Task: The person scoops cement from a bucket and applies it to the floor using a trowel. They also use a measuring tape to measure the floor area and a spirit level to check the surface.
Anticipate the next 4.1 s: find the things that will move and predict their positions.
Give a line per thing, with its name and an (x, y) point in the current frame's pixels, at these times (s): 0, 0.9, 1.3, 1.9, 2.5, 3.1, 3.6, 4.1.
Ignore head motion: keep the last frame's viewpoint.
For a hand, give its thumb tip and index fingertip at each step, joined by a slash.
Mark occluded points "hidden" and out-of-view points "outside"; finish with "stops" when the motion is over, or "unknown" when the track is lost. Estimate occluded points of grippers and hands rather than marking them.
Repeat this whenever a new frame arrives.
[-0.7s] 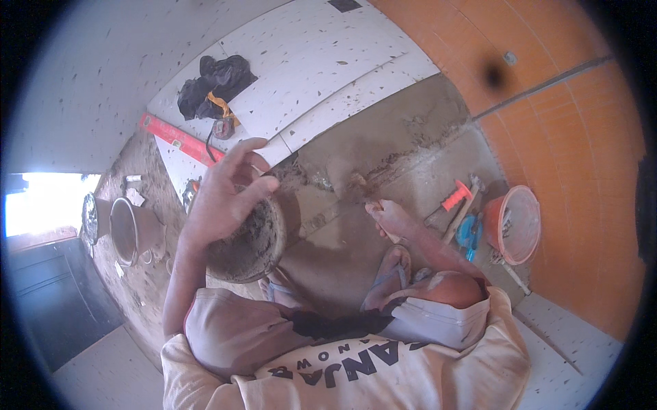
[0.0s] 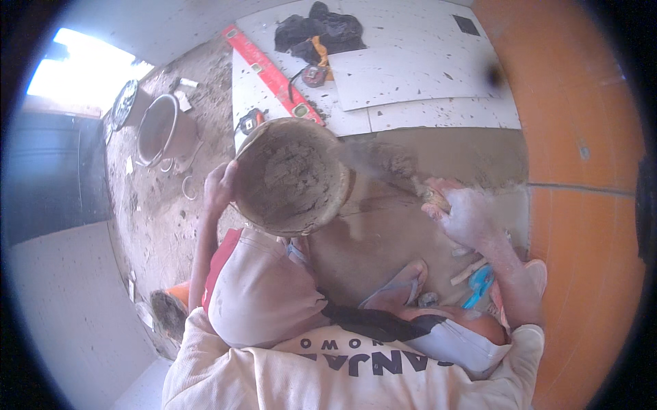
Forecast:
cement-coated mortar bucket: (293, 176) (316, 179) (321, 181) (311, 179) (285, 177) (279, 181) stops
wooden-handled trowel: (388, 172) (333, 193) (347, 186) (360, 198) (419, 187) (409, 192) (415, 193) (420, 182)
left hand: (234, 164)/(234, 170) (277, 155)/(270, 173) (287, 157)/(278, 173) (259, 159)/(261, 171) (223, 167)/(229, 178) (217, 169)/(224, 178) stops
right hand: (430, 208)/(433, 182) (373, 211)/(374, 194) (379, 206)/(381, 188) (393, 220)/(394, 201) (444, 214)/(450, 199) (431, 218)/(439, 208) (441, 220)/(446, 208) (444, 206)/(449, 202)

